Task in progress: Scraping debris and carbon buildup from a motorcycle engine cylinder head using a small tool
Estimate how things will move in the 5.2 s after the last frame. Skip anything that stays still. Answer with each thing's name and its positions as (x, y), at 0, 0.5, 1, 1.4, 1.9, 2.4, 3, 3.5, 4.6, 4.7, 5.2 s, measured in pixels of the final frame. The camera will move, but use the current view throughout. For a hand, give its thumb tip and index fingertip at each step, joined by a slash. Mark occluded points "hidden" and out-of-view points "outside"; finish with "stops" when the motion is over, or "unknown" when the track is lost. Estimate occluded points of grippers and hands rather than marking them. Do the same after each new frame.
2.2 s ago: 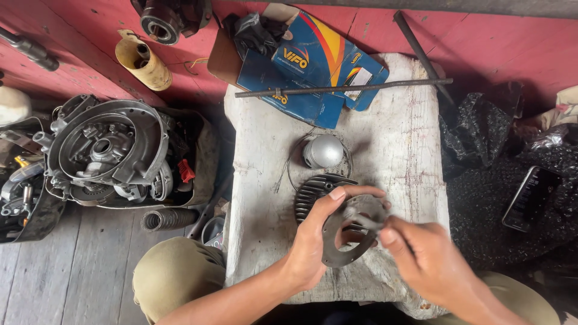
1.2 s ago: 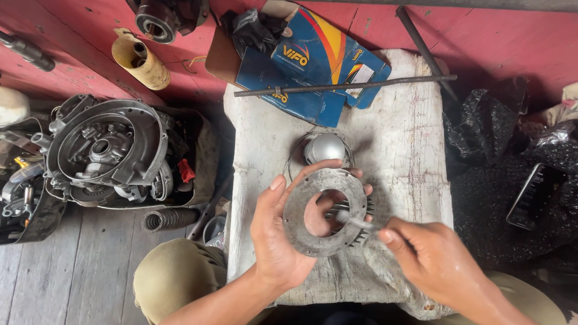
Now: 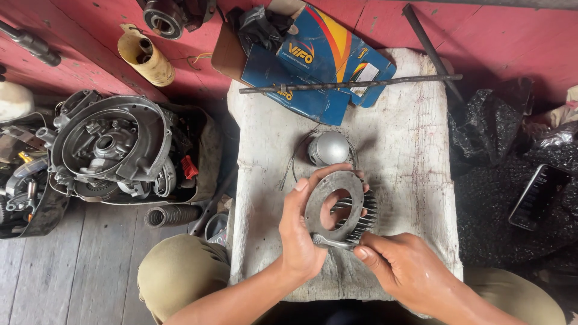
flat metal ring plate: (334, 208) (354, 219) (352, 219) (339, 211) (313, 196) (310, 189) (325, 196) (309, 190) (321, 205) (321, 201) (314, 199)
small cleaning toothbrush: (346, 246) (360, 232) (379, 210) (383, 202) (370, 215) (354, 245) (351, 253) (357, 251) (349, 250) (349, 246) (351, 251)
left hand: (306, 181)/(350, 169) (334, 196)/(373, 185) (330, 200)/(371, 183) (307, 189)/(355, 172) (260, 187)/(318, 152) (255, 179)/(314, 147) (272, 177)/(338, 159) (250, 170)/(314, 148) (278, 176)/(327, 163) (281, 174)/(330, 163) (262, 173)/(317, 157)
right hand: (359, 252)/(367, 260) (373, 240)/(384, 248) (394, 222)/(402, 236) (397, 216)/(412, 235) (384, 226)/(397, 246) (366, 253)/(380, 266) (363, 257)/(372, 267) (371, 255)/(379, 261) (361, 254)/(364, 257) (364, 251)/(373, 260) (363, 254)/(370, 261)

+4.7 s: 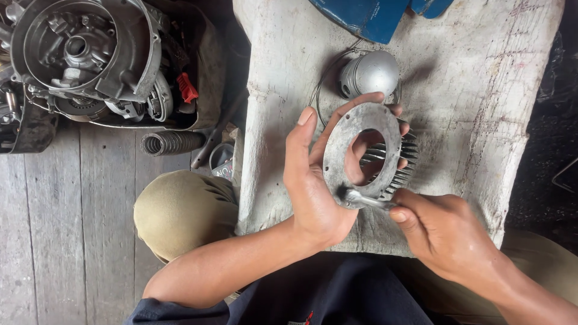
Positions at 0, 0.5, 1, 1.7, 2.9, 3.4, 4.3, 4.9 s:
flat metal ring plate: (363, 155) (354, 153) (339, 140) (367, 162) (390, 190) (388, 187) (393, 188) (398, 190)
small cleaning toothbrush: (377, 203) (379, 208) (387, 202) (376, 206) (382, 189) (415, 156) (391, 189) (379, 200)
left hand: (310, 113)/(383, 100) (284, 109)/(366, 91) (259, 101)/(350, 70) (322, 134)/(390, 109) (353, 136)/(425, 138) (355, 131)/(423, 135) (362, 129)/(433, 140) (369, 132)/(439, 142)
right hand: (397, 213)/(403, 221) (395, 215)/(399, 221) (403, 212)/(408, 217) (392, 214)/(396, 218) (404, 197)/(400, 211) (425, 178)/(416, 198) (409, 197)/(411, 211) (399, 208)/(404, 217)

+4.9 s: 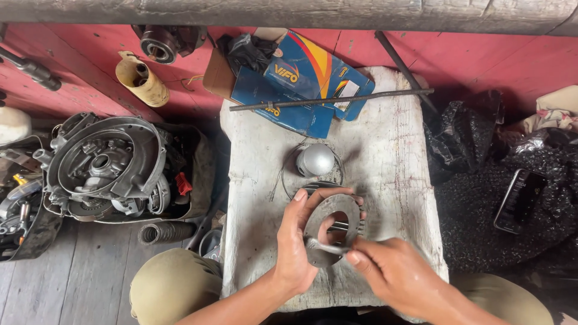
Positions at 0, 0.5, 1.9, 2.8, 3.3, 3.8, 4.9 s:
small cleaning toothbrush: (338, 250) (361, 225) (342, 249) (345, 248) (354, 234) (339, 254) (359, 226)
right hand: (352, 253)/(361, 263) (368, 235)/(373, 251) (356, 251)/(361, 262) (357, 251)/(360, 257) (362, 245)/(364, 254) (355, 257)/(358, 262) (367, 240)/(375, 253)

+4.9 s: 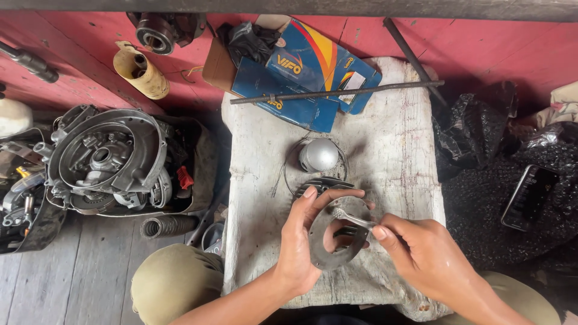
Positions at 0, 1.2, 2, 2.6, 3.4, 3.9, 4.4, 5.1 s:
flat metal ring plate: (340, 233) (308, 208) (328, 220) (340, 233) (311, 207) (333, 226) (310, 204) (312, 207)
small cleaning toothbrush: (364, 223) (360, 229) (339, 253) (369, 213) (346, 243) (371, 206) (364, 207) (369, 205)
left hand: (314, 188)/(361, 197) (263, 175)/(315, 166) (291, 186)/(341, 181) (312, 192)/(360, 194) (265, 181)/(314, 165) (298, 188)/(348, 184) (266, 173)/(316, 162) (270, 178)/(317, 164)
right hand: (372, 237)/(380, 250) (369, 238)/(378, 252) (354, 259)/(359, 261) (383, 223)/(394, 239) (359, 248)/(373, 261) (384, 217)/(395, 236) (377, 218)/(386, 232) (382, 217)/(391, 229)

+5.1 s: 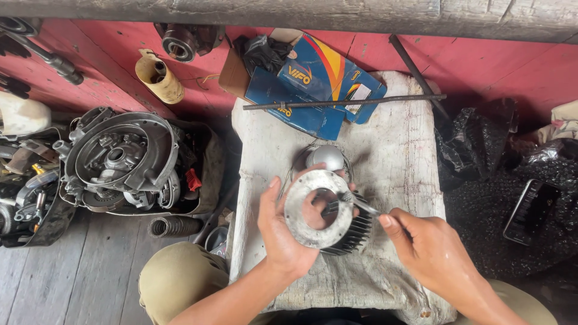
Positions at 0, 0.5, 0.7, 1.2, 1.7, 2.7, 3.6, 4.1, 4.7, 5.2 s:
small cleaning toothbrush: (372, 211) (365, 219) (356, 238) (367, 223) (361, 234) (360, 233) (366, 224) (372, 218) (363, 236) (359, 238)
left hand: (280, 179)/(325, 168) (268, 172)/(316, 160) stops
right hand: (385, 223)/(393, 235) (377, 231)/(383, 243) (368, 245)/(382, 260) (377, 236)/(388, 251) (373, 239)/(386, 253) (372, 240)/(386, 255) (378, 234)/(384, 248) (380, 234)/(390, 248) (374, 244)/(380, 258) (374, 240)/(379, 259)

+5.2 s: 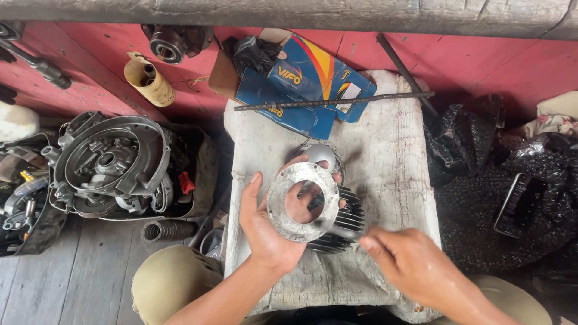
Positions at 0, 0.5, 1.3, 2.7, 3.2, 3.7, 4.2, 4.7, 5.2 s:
flat metal ring plate: (303, 202) (305, 203) (306, 204) (319, 211) (318, 211) (312, 213) (328, 221) stops
small cleaning toothbrush: (352, 236) (367, 215) (350, 243) hidden hidden (497, 229) (345, 232) (366, 205) (354, 222)
left hand: (258, 173)/(306, 160) (259, 174)/(307, 160) (263, 174)/(310, 161) (278, 177)/(322, 168) (272, 179)/(321, 167) (266, 181)/(312, 170) (305, 186)/(341, 182) (312, 192)/(344, 184) (312, 194)/(346, 185)
right hand: (367, 237)/(372, 255) (376, 228)/(384, 243) (364, 246)/(372, 258) unknown

